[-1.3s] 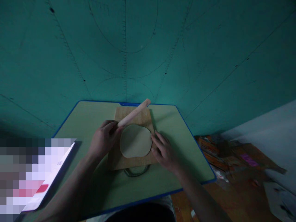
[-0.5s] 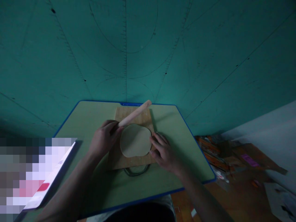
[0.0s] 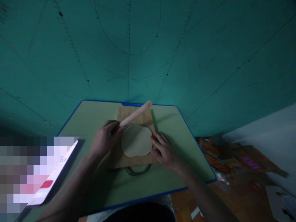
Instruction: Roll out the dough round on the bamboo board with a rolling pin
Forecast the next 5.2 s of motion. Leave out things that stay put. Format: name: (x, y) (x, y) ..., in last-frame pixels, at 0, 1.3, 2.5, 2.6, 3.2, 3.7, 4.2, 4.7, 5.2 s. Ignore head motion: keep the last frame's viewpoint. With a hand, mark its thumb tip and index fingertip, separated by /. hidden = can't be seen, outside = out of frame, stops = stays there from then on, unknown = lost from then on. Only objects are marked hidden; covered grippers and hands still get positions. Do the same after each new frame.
wooden rolling pin: (131, 117) (130, 117) (129, 118) (129, 116) (129, 117) (129, 116) (127, 116) (128, 115) (125, 115)
left hand: (124, 127)/(122, 126) (122, 127)/(121, 126) (122, 127)/(121, 126) (121, 126)/(121, 126) (121, 127)/(121, 126) (120, 127)/(120, 125) (119, 125)/(118, 126) stops
right hand: (150, 151)/(149, 137) (144, 149)/(145, 136) (137, 151)/(140, 139) (135, 153)/(140, 138) (134, 153)/(137, 140) (129, 156)/(132, 142) (132, 151)/(131, 146) (133, 151)/(130, 149) (137, 143)/(132, 141)

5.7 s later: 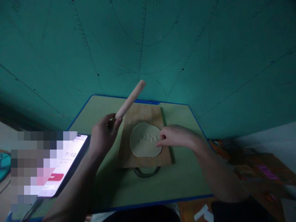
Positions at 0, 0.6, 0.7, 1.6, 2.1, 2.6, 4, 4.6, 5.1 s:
wooden rolling pin: (126, 105) (118, 100) (120, 99) (126, 116) (133, 123) (140, 129) (142, 148) (142, 140) (142, 143)
left hand: (121, 119)/(118, 117) (115, 115)/(111, 115) (115, 116)/(111, 115) (119, 125)/(115, 125) unknown
right hand: (156, 145)/(166, 146) (151, 153)/(155, 143) (151, 153)/(155, 143) (164, 136)/(163, 125) (163, 141)/(164, 124) (172, 127)/(171, 116) (157, 138)/(154, 127) (154, 126)/(152, 117) (157, 129)/(154, 122)

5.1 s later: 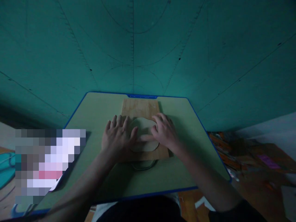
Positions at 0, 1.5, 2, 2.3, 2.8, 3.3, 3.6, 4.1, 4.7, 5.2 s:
wooden rolling pin: (140, 138) (140, 133) (140, 133) (140, 133) (139, 133) (140, 133) (139, 142) (139, 128) (138, 128) (138, 133)
left hand: (136, 128)/(130, 119) (133, 123)/(129, 119) (133, 123)/(129, 120) (133, 123)/(129, 120) (133, 123)/(130, 121) (134, 124)/(129, 121) (134, 138)/(129, 126) (133, 116)/(128, 114) (133, 115)/(127, 107) (138, 125)/(130, 115)

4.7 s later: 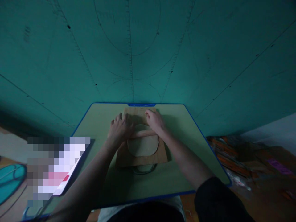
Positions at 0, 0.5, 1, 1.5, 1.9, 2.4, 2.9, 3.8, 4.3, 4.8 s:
wooden rolling pin: (138, 134) (138, 139) (139, 154) (140, 134) (140, 132) (140, 135) (139, 134) (139, 136) (139, 134) (138, 134)
left hand: (133, 122)/(127, 115) (138, 131)/(131, 122) (135, 166)/(133, 147) (133, 119)/(129, 116) (138, 116)/(131, 116) (138, 122)/(132, 119) (142, 121)/(140, 120) (145, 126)/(142, 124) (144, 121)/(142, 121) (144, 121)/(142, 120)
right hand: (148, 115)/(144, 114) (148, 126)/(145, 121) (146, 156)/(145, 140) (148, 117)/(147, 117) (148, 117)/(148, 116) (147, 122)/(147, 118) (148, 120)/(147, 116) (150, 124)/(147, 120) (149, 120)/(147, 119) (149, 119)/(145, 119)

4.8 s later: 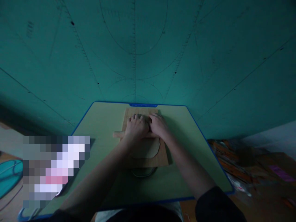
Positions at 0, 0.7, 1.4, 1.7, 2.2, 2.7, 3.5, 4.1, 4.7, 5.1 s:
wooden rolling pin: (139, 134) (140, 138) (140, 136) (140, 137) (140, 137) (140, 133) (140, 139) (141, 143) (144, 141) (144, 145)
left hand: (145, 121)/(144, 121) (149, 129)/(142, 122) (148, 125)/(143, 122) (148, 127)/(143, 123) (147, 128)/(144, 126) (145, 120)/(143, 117) (149, 132)/(146, 124) (156, 140)/(148, 126) (162, 143)/(152, 127) (165, 156)/(152, 134)
right hand: (150, 120)/(147, 120) (154, 127)/(150, 123) (154, 121)/(149, 121) (154, 123)/(149, 123) (151, 125)/(147, 126) (152, 118)/(148, 118) (173, 128)/(171, 124) (175, 132)/(174, 127) stops

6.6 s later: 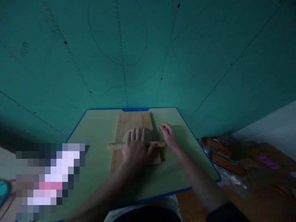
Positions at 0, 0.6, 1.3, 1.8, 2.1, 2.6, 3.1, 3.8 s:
wooden rolling pin: (137, 146) (138, 139) (139, 138) (138, 141) (138, 139) (136, 131) (135, 132) (134, 136)
left hand: (153, 144)/(143, 130) (157, 138)/(147, 123) (159, 139)/(148, 127) (156, 142)/(149, 135) (156, 141)/(149, 132) (149, 130)/(142, 129) (141, 132)/(140, 135) (115, 113)/(133, 119)
right hand: (160, 126)/(159, 130) (165, 124)/(163, 127) (164, 126)/(163, 126) (166, 122)/(167, 127) (168, 121)/(169, 127) (172, 120)/(169, 124) (168, 122)/(167, 125) (127, 137)/(128, 133)

